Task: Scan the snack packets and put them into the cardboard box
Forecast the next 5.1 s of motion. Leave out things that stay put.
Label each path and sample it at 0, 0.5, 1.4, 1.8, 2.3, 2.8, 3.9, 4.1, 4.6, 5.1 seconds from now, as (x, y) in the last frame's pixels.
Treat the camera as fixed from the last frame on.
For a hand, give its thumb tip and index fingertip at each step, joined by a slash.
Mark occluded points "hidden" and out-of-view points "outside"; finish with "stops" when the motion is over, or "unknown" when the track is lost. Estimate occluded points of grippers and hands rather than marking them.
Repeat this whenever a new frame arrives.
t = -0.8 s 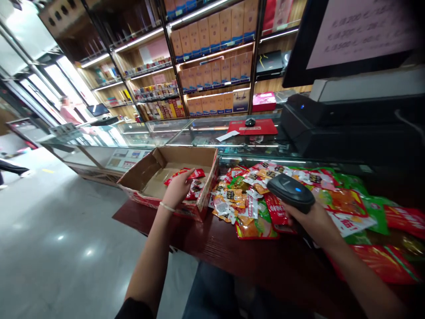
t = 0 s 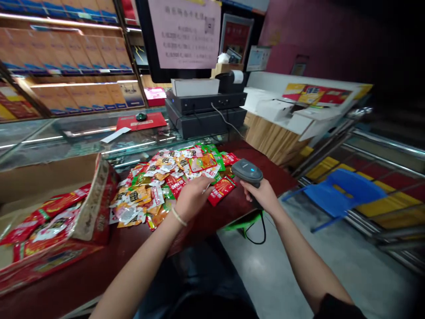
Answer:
black handheld barcode scanner: (247, 173) (261, 176) (177, 149) (180, 158) (181, 160) (175, 166) (171, 169) (175, 161) (210, 140) (218, 137)
long red snack packet: (221, 191) (233, 190) (137, 163) (140, 174) (136, 163) (142, 167) (50, 206) stops
left hand: (213, 188)/(217, 182) (228, 193)/(230, 197) (134, 165)/(132, 162) (137, 169)/(139, 168) (140, 174)/(138, 168) (139, 177)/(141, 171) (54, 210)/(61, 202) (57, 196)/(65, 188) (179, 160)/(182, 156) (195, 156)/(195, 155)
right hand: (239, 182)/(247, 190) (252, 186)/(258, 195) (169, 162)/(177, 167) (173, 168)/(180, 174) (174, 169)/(182, 175) (172, 177)/(172, 172) (164, 181)/(171, 184) (170, 173)/(177, 177) (205, 148)/(211, 154) (212, 144)/(215, 150)

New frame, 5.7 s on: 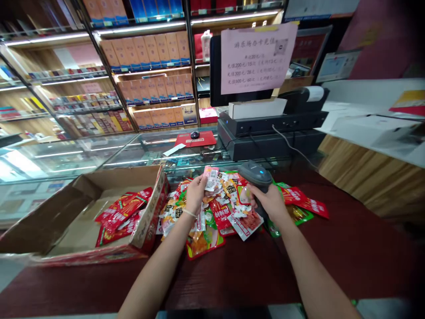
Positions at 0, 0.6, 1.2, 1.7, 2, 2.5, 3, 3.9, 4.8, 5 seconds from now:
black handheld barcode scanner: (256, 175) (231, 188) (231, 188) (198, 175) (208, 168) (248, 152) (236, 155) (214, 173) (206, 178) (204, 179)
small pink and white snack packet: (211, 177) (206, 175) (196, 163) hidden hidden hidden hidden hidden hidden hidden
small yellow and white snack packet: hidden hidden hidden hidden hidden hidden hidden (192, 160) (120, 215) (120, 215)
left hand: (207, 177)/(211, 176) (204, 181)/(203, 175) (192, 173)/(192, 162) (131, 197)/(134, 185) (148, 195)/(153, 185) (222, 186)/(220, 175) (210, 174)/(209, 176) (177, 160)/(178, 161) (96, 200)/(103, 192) (112, 197)/(119, 190)
right hand: (247, 184)/(252, 194) (228, 198)/(228, 188) (224, 198)/(229, 205) (192, 189)/(201, 196) (202, 183)/(211, 185) (241, 164)/(247, 169) (231, 167)/(238, 173) (212, 187)/(213, 181) unknown

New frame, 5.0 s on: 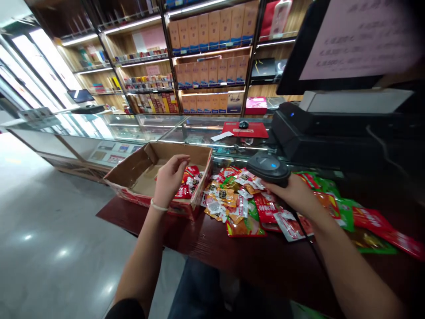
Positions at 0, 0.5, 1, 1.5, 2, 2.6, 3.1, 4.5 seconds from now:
black handheld barcode scanner: (269, 168) (319, 176) (312, 186) (286, 193) (282, 196) (277, 195) (274, 184) (393, 189)
small pink and white snack packet: hidden hidden (265, 179) (244, 174) (242, 176) (182, 158) hidden hidden
red-edged orange snack packet: (327, 204) (327, 204) (327, 204) (327, 204) (327, 204) (327, 204) (327, 204) (318, 186)
left hand: (186, 163)/(189, 159) (264, 184)/(266, 175) (264, 184)/(263, 176) (245, 176)/(243, 173) (244, 177)/(242, 174) (180, 166)/(182, 156) (187, 174)/(192, 167) (313, 190)/(311, 185)
right hand: (260, 182)/(268, 188) (306, 187)/(312, 200) (300, 195)/(305, 203) (282, 202)/(283, 191) (279, 206)/(277, 200) (268, 206)/(270, 208) (266, 197)/(272, 203) (372, 194)/(368, 204)

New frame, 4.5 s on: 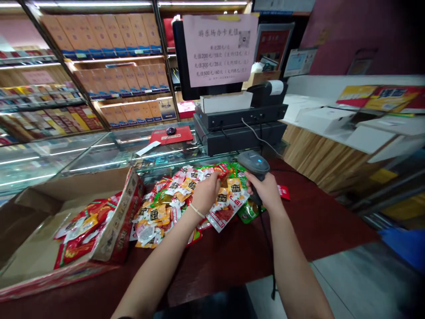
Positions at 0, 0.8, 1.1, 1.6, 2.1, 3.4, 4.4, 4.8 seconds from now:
black handheld barcode scanner: (254, 164) (204, 193) (206, 191) (200, 187) (168, 194) (228, 172) (197, 201) (203, 193)
red-edged orange snack packet: (220, 176) (173, 187) (173, 187) (141, 173) (85, 218) (82, 221) stops
small orange and white snack packet: hidden hidden hidden hidden hidden (194, 182) (164, 187) (143, 184)
left hand: (219, 180)/(219, 175) (171, 195)/(173, 192) (171, 195)/(174, 192) (121, 194)/(124, 189) (64, 226)/(74, 214) (193, 186)/(191, 178) (153, 187)/(159, 178) (139, 193)/(138, 183)
right hand: (245, 172)/(248, 179) (201, 206)/(203, 197) (201, 206)/(206, 202) (193, 202)/(201, 205) (161, 209)/(172, 211) (222, 182)/(227, 189) (194, 214)/(195, 206) (198, 207)/(204, 207)

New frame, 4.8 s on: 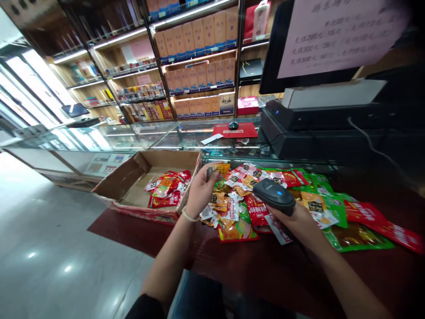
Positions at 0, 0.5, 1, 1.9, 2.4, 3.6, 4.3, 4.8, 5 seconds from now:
black handheld barcode scanner: (274, 196) (274, 195) (295, 187) (278, 194) (260, 204) (242, 189) (271, 186) (284, 186) (284, 186)
small orange and white snack packet: (220, 169) (194, 185) (172, 199) stops
small orange and white snack packet: hidden hidden (252, 185) (228, 180) (228, 178) hidden (144, 193) stops
left hand: (221, 175)/(220, 167) (176, 182)/(175, 171) (248, 194)/(248, 183) (227, 176)/(228, 176) (211, 176)/(227, 171) (164, 182)/(168, 173) (236, 195)/(241, 188) (248, 193)/(252, 192) (247, 186)/(246, 188)
right hand: (267, 208)/(271, 211) (265, 206)/(270, 210) (284, 196)/(290, 203) (271, 204)/(274, 204) (258, 216)/(258, 202) (233, 200)/(241, 201) (262, 195)/(268, 200) (273, 193)/(276, 196) (275, 194)/(276, 198)

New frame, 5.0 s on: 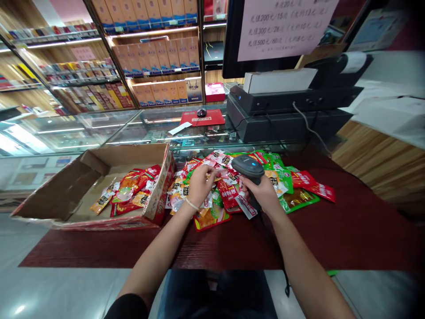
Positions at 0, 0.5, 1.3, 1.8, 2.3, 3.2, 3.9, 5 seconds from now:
black handheld barcode scanner: (248, 167) (231, 180) (224, 185) (227, 184) (233, 195) (256, 215) (250, 215) (238, 219)
small pink and white snack packet: (215, 172) (190, 173) (192, 174) hidden hidden hidden hidden hidden
green and orange snack pouch with red edge: (212, 215) (212, 215) (212, 215) (212, 215) (212, 215) (220, 212) (201, 201) (163, 179)
left hand: (216, 172)/(216, 174) (178, 168)/(188, 166) (194, 172)/(191, 165) (123, 182)/(129, 166) (176, 209)/(182, 198) (219, 227)/(220, 224) (192, 196)/(191, 194) (154, 197)/(153, 186)
right hand: (241, 176)/(242, 180) (224, 190)/(228, 188) (219, 198)/(223, 194) (221, 196)/(226, 200) (225, 209)/(235, 215) (247, 230)/(255, 234) (241, 230)/(247, 226) (228, 235)/(235, 231)

